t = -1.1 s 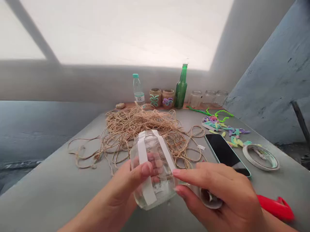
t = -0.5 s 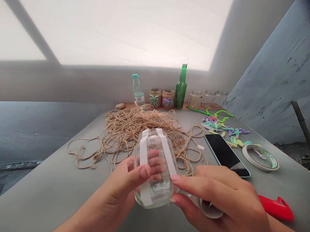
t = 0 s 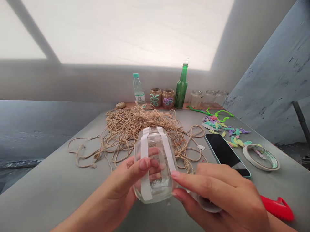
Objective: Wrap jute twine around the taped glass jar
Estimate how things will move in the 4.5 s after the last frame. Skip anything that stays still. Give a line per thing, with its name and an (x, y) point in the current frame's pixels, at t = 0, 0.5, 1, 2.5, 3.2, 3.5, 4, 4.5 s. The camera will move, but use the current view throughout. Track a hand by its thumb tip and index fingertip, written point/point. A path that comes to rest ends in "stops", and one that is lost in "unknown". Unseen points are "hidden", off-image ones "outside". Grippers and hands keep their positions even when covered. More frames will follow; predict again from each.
taped clear glass jar: hidden (155, 165) (156, 166) (155, 163) (172, 192) (176, 198) (177, 197) (156, 164)
white tape backing strips: (208, 205) (211, 204) (209, 202) (215, 182) (216, 143) (215, 141) (224, 139) (218, 158)
right hand: (184, 188)/(176, 179) (189, 183)/(174, 173) (185, 183)/(173, 175) (189, 171)/(185, 169) (212, 134)/(211, 136) (212, 124)/(210, 133) (215, 121)/(213, 123) (202, 140)/(203, 132)

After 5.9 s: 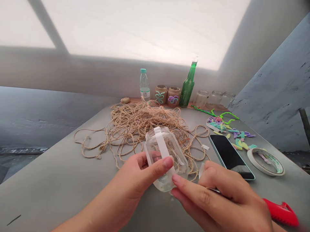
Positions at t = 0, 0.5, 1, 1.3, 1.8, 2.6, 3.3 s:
taped clear glass jar: (166, 159) (166, 158) (167, 160) (167, 160) (169, 163) (193, 193) (167, 155)
white tape backing strips: (203, 173) (203, 170) (205, 171) (201, 171) (203, 167) (223, 139) (209, 189)
left hand: (176, 160)/(181, 153) (177, 161)/(179, 157) (175, 161)/(180, 160) (175, 161)/(181, 161) (179, 167)/(180, 162) outside/(188, 181) (176, 160)/(173, 147)
right hand: (185, 186)/(175, 181) (188, 186)/(176, 180) (178, 203)/(170, 190) (169, 209)/(168, 181) (192, 185)/(181, 183) (219, 119)/(220, 126) (193, 184)/(174, 155)

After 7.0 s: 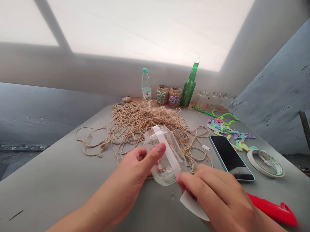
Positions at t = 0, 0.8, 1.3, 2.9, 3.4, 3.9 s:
taped clear glass jar: hidden (173, 166) (190, 189) (182, 179) (180, 187) (178, 196)
white tape backing strips: (194, 206) (218, 195) (229, 148) hidden hidden hidden
right hand: (196, 188)/(180, 180) (199, 175)/(191, 178) (224, 124)/(221, 129) unknown

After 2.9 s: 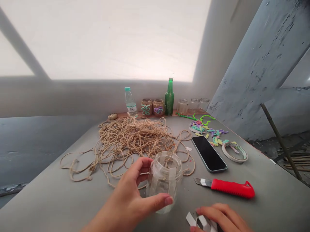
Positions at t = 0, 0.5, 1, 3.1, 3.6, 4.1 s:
taped clear glass jar: (164, 182) (163, 188) (161, 196) stops
tangled jute twine: (133, 142) (133, 142) (133, 142) (142, 140) stops

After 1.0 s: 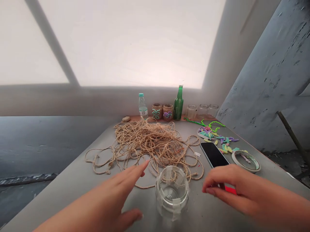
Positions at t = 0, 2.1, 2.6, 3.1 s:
tangled jute twine: (148, 143) (153, 141) (153, 141) (156, 141)
right hand: (201, 183)/(199, 191) (187, 165)/(180, 166) (189, 151)/(190, 151) (195, 149)/(189, 151)

